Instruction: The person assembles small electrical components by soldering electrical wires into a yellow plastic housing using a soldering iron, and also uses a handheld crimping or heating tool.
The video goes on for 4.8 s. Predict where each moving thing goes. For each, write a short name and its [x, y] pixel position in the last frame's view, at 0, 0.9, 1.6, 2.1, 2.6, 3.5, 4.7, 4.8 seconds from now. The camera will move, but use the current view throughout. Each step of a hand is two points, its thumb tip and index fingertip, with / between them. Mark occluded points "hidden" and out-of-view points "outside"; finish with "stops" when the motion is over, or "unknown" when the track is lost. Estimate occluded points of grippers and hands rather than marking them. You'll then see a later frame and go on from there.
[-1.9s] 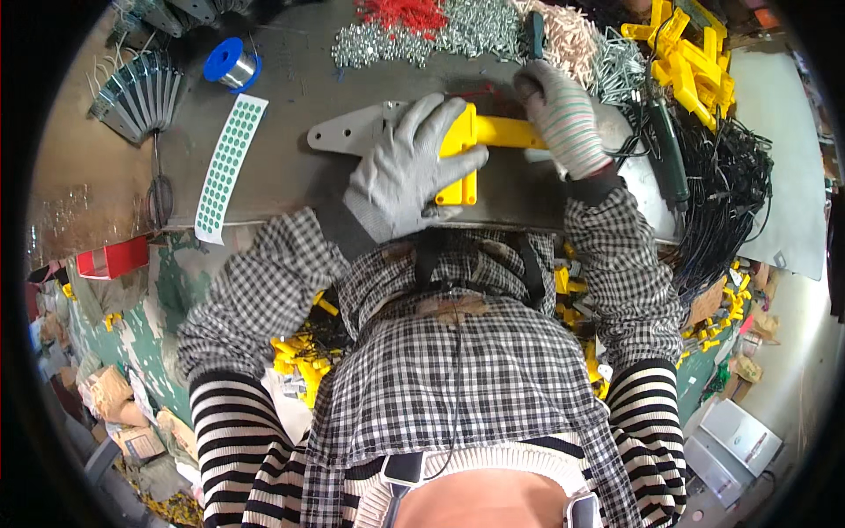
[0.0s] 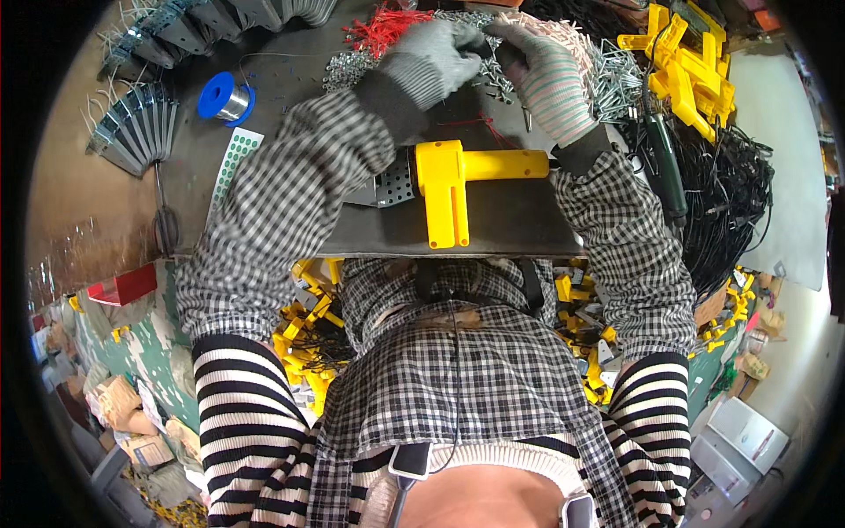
yellow pipe welding tool with metal plate: [438, 174] [434, 171] [441, 178] [427, 178] [427, 178] [431, 179] [437, 194] [437, 194]
left hand: [449, 63]/[454, 47] [427, 256]/[431, 237] [446, 245]/[443, 225] [476, 82]/[483, 72] [459, 69]/[467, 56] [519, 151]/[512, 145] [589, 84]/[571, 64] [585, 72]/[573, 58]
right hand: [481, 54]/[471, 39] [475, 253]/[454, 239] [435, 157]/[434, 138] [516, 104]/[514, 88] [491, 90]/[480, 79] [522, 192]/[522, 174] [613, 187]/[615, 167] [570, 195]/[575, 167]

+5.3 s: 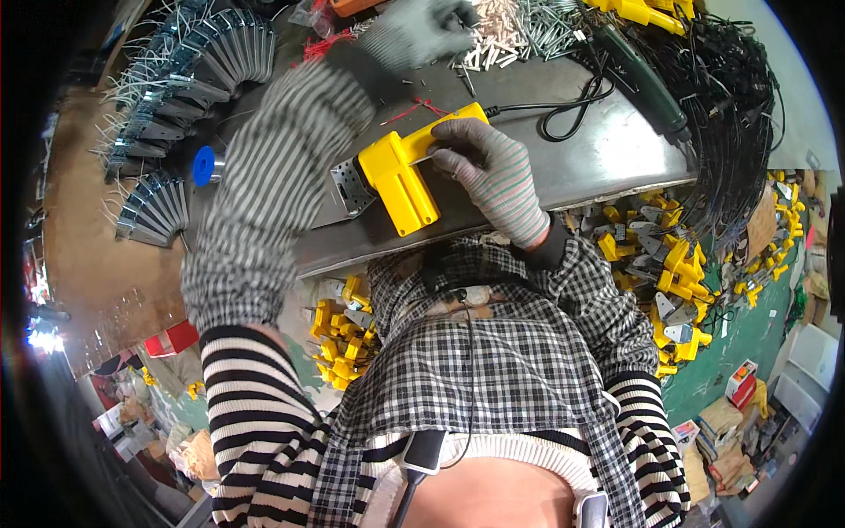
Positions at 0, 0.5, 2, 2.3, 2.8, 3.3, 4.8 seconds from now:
yellow pipe welding tool with metal plate: [388, 166] [394, 168] [401, 186] [397, 186] [393, 188] [398, 188] [408, 165]
dark green electric screwdriver: [640, 79] [640, 79] [607, 32] [529, 12] outside [537, 36] [492, 165]
left hand: [470, 44]/[470, 27] [414, 122]/[434, 96] [444, 154]/[431, 121] [446, 164]/[438, 123] [435, 173]/[432, 138] [453, 166]/[441, 135] [433, 141]/[420, 113]
right hand: [435, 160]/[436, 139] [473, 179]/[449, 151] [499, 21]/[515, 5] [429, 24]/outside [402, 49]/[396, 28] [420, 84]/[420, 41] [405, 258]/[374, 187]

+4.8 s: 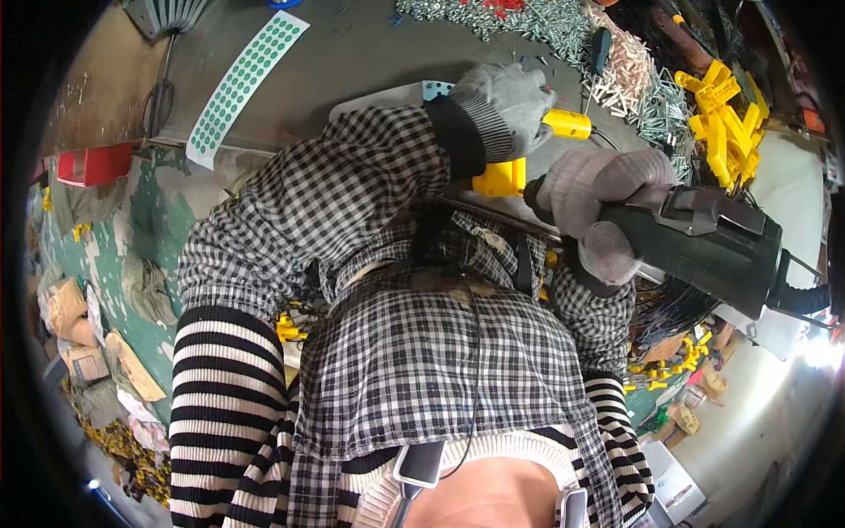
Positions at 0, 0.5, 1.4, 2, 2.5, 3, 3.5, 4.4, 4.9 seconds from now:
yellow pipe welding tool with metal plate: [496, 132] [509, 132] [527, 135] [542, 187] [543, 147] [508, 138] [513, 139] [530, 135] [530, 135]
dark green electric screwdriver: [667, 235] [671, 266] [723, 289] [696, 177] [728, 178] [648, 139] [642, 141] [642, 142] [640, 148]
left hand: [535, 132]/[538, 101] [548, 133]/[532, 103] [577, 141]/[589, 128] [569, 252]/[583, 236] [519, 188]/[521, 122] [464, 156]/[470, 101] [466, 155]/[473, 104] [469, 51]/[473, 50] [450, 104]/[448, 92]
right hand: [611, 264]/[627, 190] [620, 232]/[649, 170] [754, 300]/[747, 244] [644, 170]/[654, 127] [786, 187]/[769, 141] [688, 125]/[670, 110] [677, 122]/[661, 115] [679, 128]/[661, 115] [683, 138]/[662, 123]

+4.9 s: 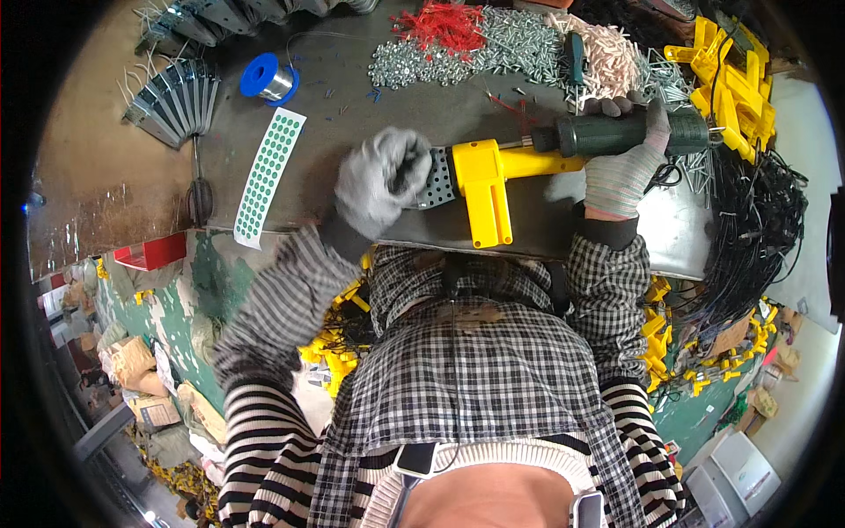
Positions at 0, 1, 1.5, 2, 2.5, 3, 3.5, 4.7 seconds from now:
dark green electric screwdriver: [623, 135] [620, 137] [623, 138] [654, 182] [635, 178] [626, 171] [623, 166] [621, 164]
left hand: [429, 151]/[424, 141] [441, 164]/[436, 147] [463, 174]/[450, 155] [441, 79]/[441, 79] [440, 80]/[441, 77] [436, 182]/[430, 173] [441, 183]/[436, 176] [445, 183]/[433, 175]
right hand: [664, 108]/[639, 100] [665, 109]/[640, 102] [662, 108]/[645, 109] [697, 153]/[675, 136] [671, 144]/[655, 138] [666, 142]/[646, 129] stops

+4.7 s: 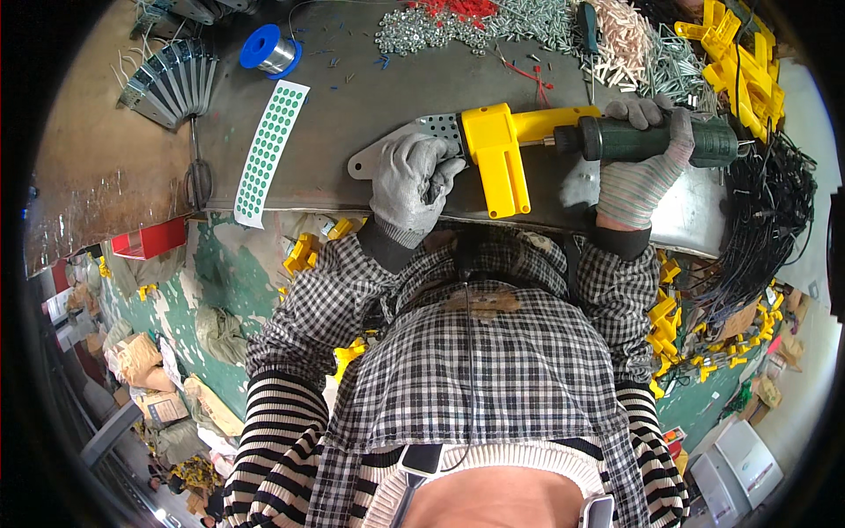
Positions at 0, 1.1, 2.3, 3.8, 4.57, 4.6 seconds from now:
yellow pipe welding tool with metal plate: [490, 135] [510, 142] [393, 115] [393, 115] [394, 112] [401, 107]
dark green electric screwdriver: [647, 140] [710, 113] hidden [726, 176] stops
white sheet of green stickers: [269, 152] [269, 152] [277, 151] [296, 179] [283, 167] [283, 167]
blue spool of solder wire: [271, 51] [271, 51] [271, 51] [264, 79] [274, 80] [274, 80]
left hand: [454, 161]/[442, 153] [435, 170]/[444, 128] [268, 193]/[243, 185] [307, 233]/[311, 213] [388, 220]/[365, 207] [398, 204]/[372, 189]
right hand: [683, 117]/[667, 110] [705, 93]/[685, 88] outside [286, 150]/[259, 134] [423, 67]/[417, 55] [428, 73]/[418, 60]

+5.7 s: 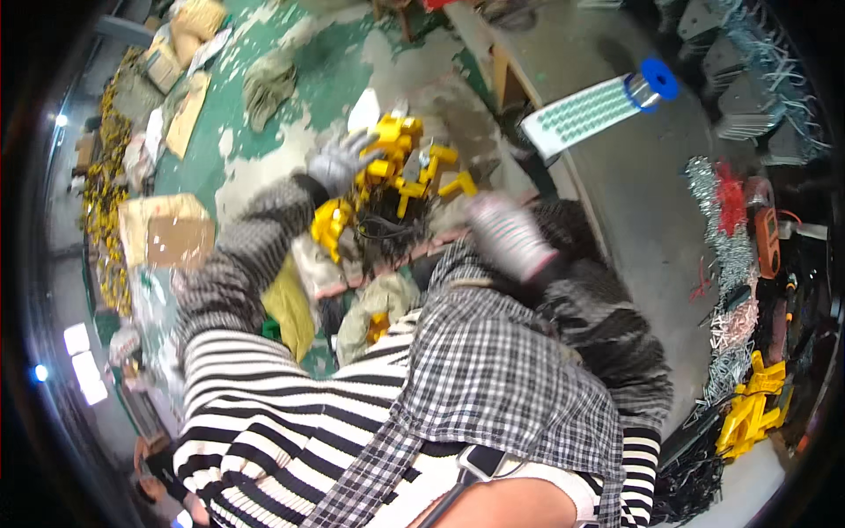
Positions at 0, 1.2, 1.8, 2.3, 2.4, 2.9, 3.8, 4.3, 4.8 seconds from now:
metal heating plate with white wires: hidden [627, 291] [641, 290] [623, 278] [623, 277] [622, 284] [650, 299] [651, 288] [651, 288]
yellow plastic housing half: hidden hidden hidden hidden hidden hidden [750, 425] [753, 430] [761, 400]
small bunch of red wires: [701, 280] [701, 280] [701, 280] [704, 258] [706, 262] [706, 262] [706, 262] hidden hidden
left hand: [374, 172]/[398, 150] [657, 336]/[669, 319] [664, 334]/[695, 307] [644, 339]/[681, 320] [645, 336]/[681, 316] [647, 338]/[685, 321] [681, 365]/[719, 350] [727, 412]/[727, 418] [752, 409]/[757, 398]
right hand: [490, 232]/[486, 215] [772, 318]/[770, 322] [650, 347]/[661, 344] [703, 272]/[713, 267] [711, 303]/[724, 299] [710, 389]/[712, 390] [729, 349]/[729, 349] [726, 329]/[727, 329] [750, 363]/[751, 358]

